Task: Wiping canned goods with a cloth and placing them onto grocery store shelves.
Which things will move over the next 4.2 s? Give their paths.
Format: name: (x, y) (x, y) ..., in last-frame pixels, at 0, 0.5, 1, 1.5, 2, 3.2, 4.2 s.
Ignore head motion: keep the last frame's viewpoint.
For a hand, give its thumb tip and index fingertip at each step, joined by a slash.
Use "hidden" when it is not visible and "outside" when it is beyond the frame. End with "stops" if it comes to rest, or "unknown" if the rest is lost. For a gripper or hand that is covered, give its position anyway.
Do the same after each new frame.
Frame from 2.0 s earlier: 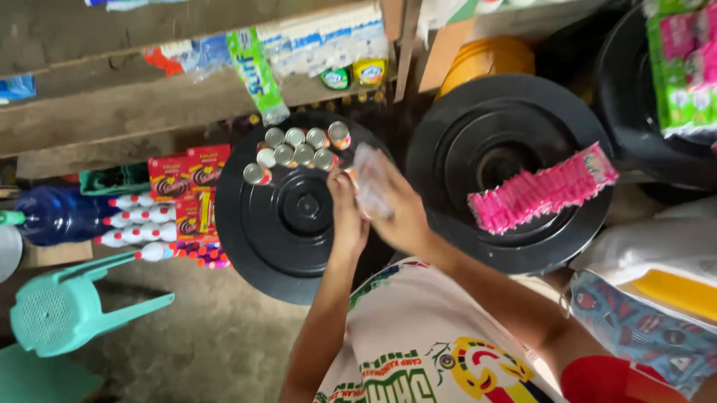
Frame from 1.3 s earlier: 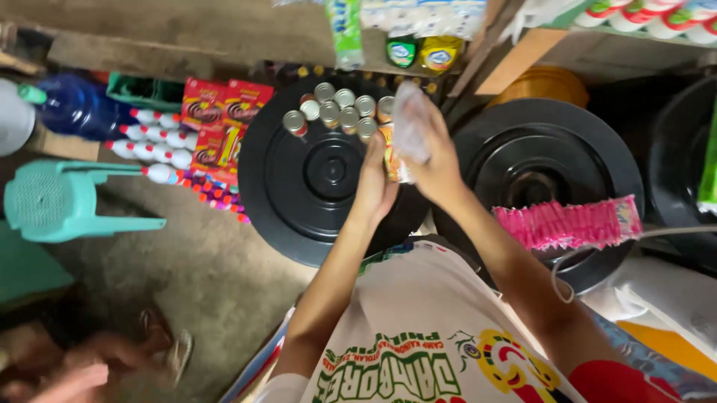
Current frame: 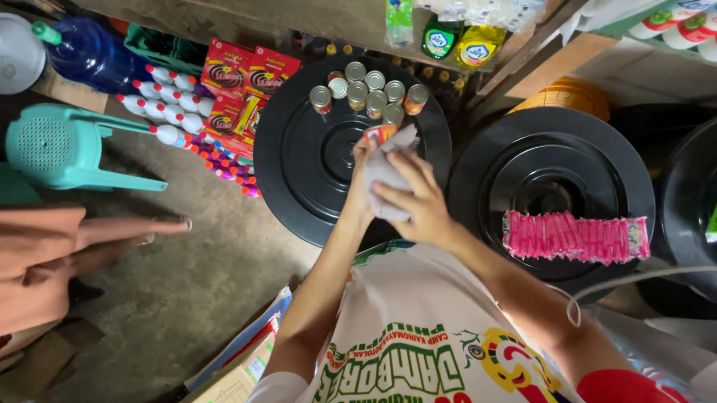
pale gray cloth: (390, 174) (371, 176) (371, 171) (372, 143) (383, 123) (381, 127) (389, 178)
red and orange can: (381, 142) (368, 140) (358, 148) (357, 155) (371, 153) (364, 149) (364, 151)
left hand: (365, 139)/(386, 134) (357, 142)/(364, 137) (350, 146)/(360, 137) (365, 166)/(356, 130) (376, 163)/(373, 130) (357, 139)/(365, 119) (378, 162)/(355, 130)
right hand: (381, 206)/(375, 183) (372, 203)/(358, 183) (369, 192)/(365, 161) (369, 164)/(359, 141) (379, 130)/(373, 112) (375, 132)/(380, 102) (380, 158)/(377, 147)

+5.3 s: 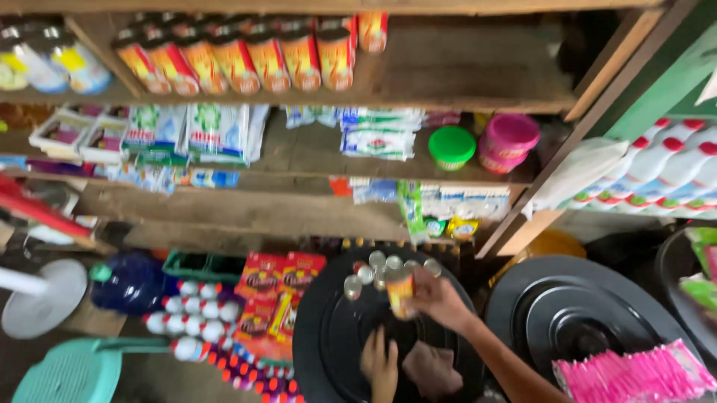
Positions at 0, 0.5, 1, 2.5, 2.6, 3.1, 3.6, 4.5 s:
pale gray cloth: (431, 368) (431, 368) (431, 368) (431, 368) (431, 368) (431, 368) (431, 368) (489, 378)
red and orange can: (401, 293) (381, 50) (363, 29) hidden hidden hidden hidden hidden
red and orange can: (431, 269) (431, 269) (431, 269) (431, 269) (431, 269) (431, 269) (431, 269) (542, 205)
right hand: (405, 303)/(402, 277) (376, 67)/(399, 37) (362, 42)/outside outside outside outside (474, 360)/(471, 362) (506, 382)/(492, 353)

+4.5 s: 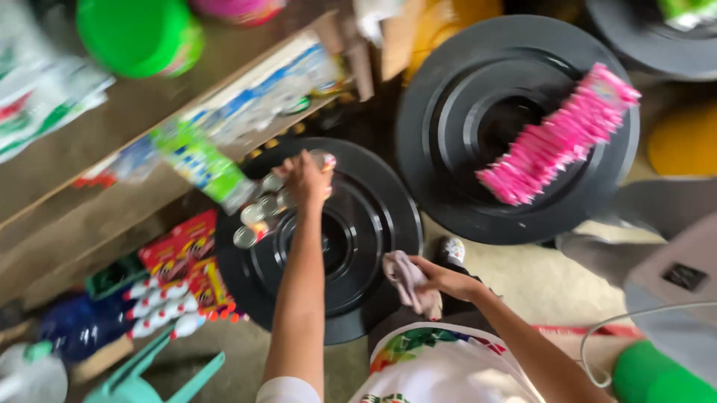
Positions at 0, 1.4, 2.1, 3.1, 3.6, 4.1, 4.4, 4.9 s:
pale gray cloth: (408, 281) (441, 323) (401, 329) outside outside outside outside outside
red and orange can: (322, 163) hidden (390, 295) (319, 365) (312, 377) (337, 389) (354, 378) (360, 382)
left hand: (330, 165)/(307, 157) (444, 320)/(429, 289) (371, 343)/(382, 311) outside outside outside outside outside
right hand: (418, 292)/(401, 258) (444, 351)/(445, 304) (413, 350)/(385, 330) outside outside outside outside outside

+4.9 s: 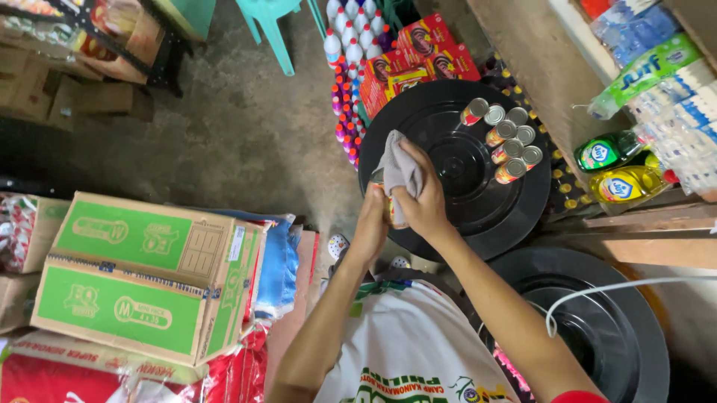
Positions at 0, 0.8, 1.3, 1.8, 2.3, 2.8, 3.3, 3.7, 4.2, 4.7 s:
pale gray cloth: (401, 170) (416, 195) (376, 191) (373, 212) (395, 220) (365, 257) (458, 243) (472, 223) (523, 192) (475, 167)
red and orange can: (389, 199) (389, 198) (394, 168) (383, 181) (411, 195) (424, 208) (436, 205) (464, 185) (479, 160) (481, 125)
left hand: (377, 187)/(391, 172) (396, 216)/(392, 173) (382, 185)/(399, 167) (370, 163)/(395, 156) (399, 186)/(423, 199) (411, 195)/(434, 192) (431, 208)/(447, 184) (461, 197)/(472, 173) (472, 153)/(493, 134) (471, 144)/(483, 112)
right hand: (395, 186)/(404, 146) (410, 201)/(411, 182) (369, 209)/(397, 172) (365, 222)/(398, 192) (379, 237)/(396, 210) (347, 266)/(363, 247) (459, 245)/(475, 231) (450, 219)/(500, 207) (514, 191)/(539, 174) (446, 181)/(487, 142)

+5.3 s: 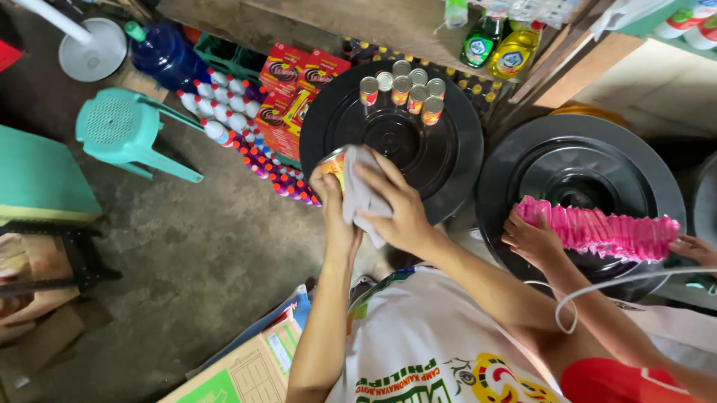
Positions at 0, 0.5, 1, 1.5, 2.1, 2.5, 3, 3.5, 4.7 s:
pale gray cloth: (363, 193) (380, 178) (401, 200) (397, 191) (390, 184) (365, 182) (364, 193) (359, 201) (340, 198)
red and orange can: (335, 174) (360, 195) (376, 204) (378, 192) (361, 191) (346, 197) (339, 193) (339, 193) (326, 222)
left hand: (324, 178)/(330, 164) (368, 200)/(356, 177) (378, 216)/(377, 177) (383, 203)/(366, 163) (373, 202)/(348, 168) (359, 208)/(337, 170) (348, 211)/(330, 174) (332, 199)/(341, 176) (294, 212)/(315, 196)
right hand: (361, 204)/(359, 161) (380, 179)/(371, 166) (395, 207)/(404, 166) (399, 173)/(382, 170) (386, 188)/(384, 166) (361, 195)/(356, 170) (356, 207)/(351, 177) (358, 215)/(356, 184) (339, 201)/(333, 175)

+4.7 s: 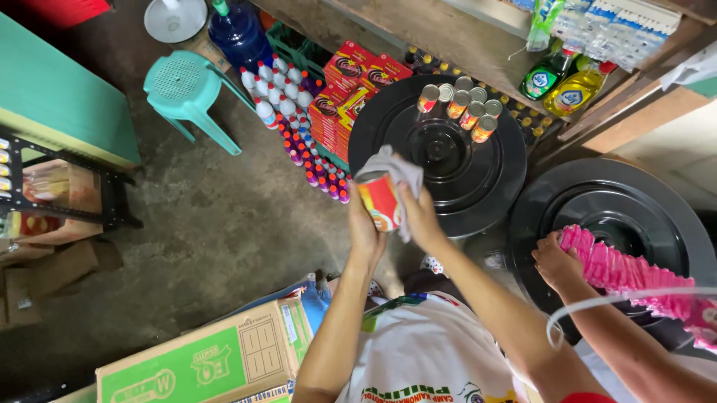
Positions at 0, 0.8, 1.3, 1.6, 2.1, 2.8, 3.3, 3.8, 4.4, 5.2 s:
pale gray cloth: (401, 182) (378, 190) (381, 218) (370, 189) (383, 189) (419, 199) (443, 192) (478, 161) stops
red and orange can: (381, 201) (383, 224) (369, 226) (368, 210) (367, 211) (380, 189) (393, 164) (413, 158) (448, 141) outside
left hand: (354, 184)/(377, 175) (374, 220)/(378, 193) (384, 226)/(375, 196) (347, 204)/(356, 181) (377, 205)/(361, 191) (376, 190)/(367, 173) (386, 158)/(380, 150) (401, 143)/(412, 138) (423, 156)/(433, 151) (395, 205)/(359, 190)
right hand: (402, 184)/(399, 159) (403, 192)/(390, 179) (383, 228)/(378, 204) (388, 188)/(381, 183) (387, 189)/(386, 175) (412, 198)/(426, 190) (420, 222)/(431, 195) (429, 171)/(421, 158) (462, 146)/(456, 128) outside

